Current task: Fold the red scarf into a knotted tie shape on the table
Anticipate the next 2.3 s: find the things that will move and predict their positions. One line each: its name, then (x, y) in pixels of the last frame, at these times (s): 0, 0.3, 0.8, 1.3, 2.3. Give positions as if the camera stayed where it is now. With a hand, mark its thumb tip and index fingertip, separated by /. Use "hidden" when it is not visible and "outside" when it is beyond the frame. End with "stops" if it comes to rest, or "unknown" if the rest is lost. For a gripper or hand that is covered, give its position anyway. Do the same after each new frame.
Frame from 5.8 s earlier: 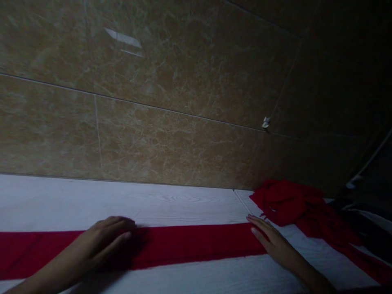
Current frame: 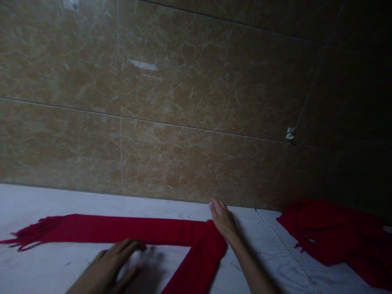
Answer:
long red fringed scarf: (181, 234) (180, 233) (198, 226) (212, 230) (208, 242)
right hand: (211, 206)/(208, 202) (209, 213)/(210, 226) (234, 205)/(229, 211) (246, 248)/(220, 280) (252, 226)/(226, 216)

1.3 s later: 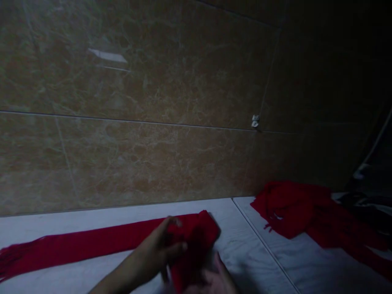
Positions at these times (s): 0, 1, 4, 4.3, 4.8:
long red fringed scarf: (178, 233) (176, 245) (170, 269) (168, 281) (171, 269)
left hand: (186, 241)/(181, 230) outside/(151, 282) outside (137, 241)/(155, 236) (164, 223)/(147, 237)
right hand: (213, 244)/(186, 283) (224, 217)/(200, 212) (188, 228)/(187, 219) (178, 278)/(193, 291) outside/(186, 274)

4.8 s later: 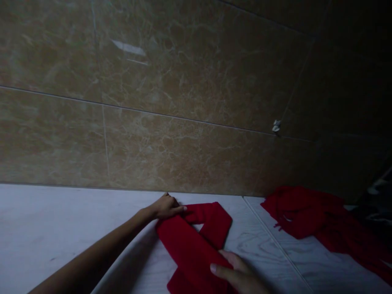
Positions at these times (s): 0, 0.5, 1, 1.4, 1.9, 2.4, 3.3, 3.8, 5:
long red fringed scarf: (196, 247) (196, 250) (194, 251) (196, 248) (195, 240) (197, 240) (195, 243) (204, 246) (198, 239)
left hand: (186, 209)/(171, 219) (176, 216)/(175, 220) (160, 227)/(164, 230) (176, 213)/(180, 209) (175, 213)/(179, 210) (176, 213)/(179, 210) (187, 201)/(177, 212) (195, 250)/(206, 220) (196, 222)/(199, 224)
right hand: (213, 267)/(208, 253) (214, 278)/(207, 265) (208, 265)/(199, 254) (217, 218)/(215, 223) (204, 214)/(209, 222) (213, 206)/(219, 216) (202, 258)/(201, 248) unknown

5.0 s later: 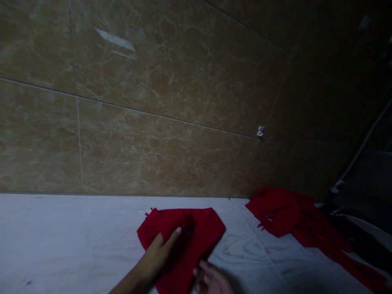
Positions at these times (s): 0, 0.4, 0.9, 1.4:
left hand: (182, 228)/(185, 230) (179, 223)/(181, 227) (189, 237)/(190, 240) (188, 237)/(190, 238)
right hand: (201, 266)/(199, 269) (194, 253)/(197, 261) (199, 257)/(200, 263) (199, 262)/(196, 253)

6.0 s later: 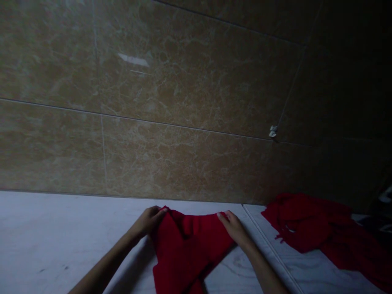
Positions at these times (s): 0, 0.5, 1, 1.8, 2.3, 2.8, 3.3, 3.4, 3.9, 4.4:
long red fringed scarf: (189, 249) (181, 247) (181, 245) (180, 245) (180, 242) (186, 242) (189, 239) (189, 238) (185, 238) (188, 221)
left hand: (170, 208)/(163, 219) (163, 205)/(160, 204) (164, 209)/(163, 211) (158, 209)/(160, 208) (159, 204)/(159, 213) (176, 212)/(180, 204) (165, 205)/(168, 195) (165, 210)/(167, 199) (147, 204)/(149, 203) (162, 205)/(163, 213)
right hand: (217, 212)/(220, 220) (186, 241)/(188, 246) (150, 292)/(143, 282) (154, 260)/(161, 259) (211, 206)/(211, 216) (203, 212)/(204, 203) (164, 239)/(170, 215) (157, 250)/(162, 225) (199, 221)/(198, 209) (218, 210)/(216, 214)

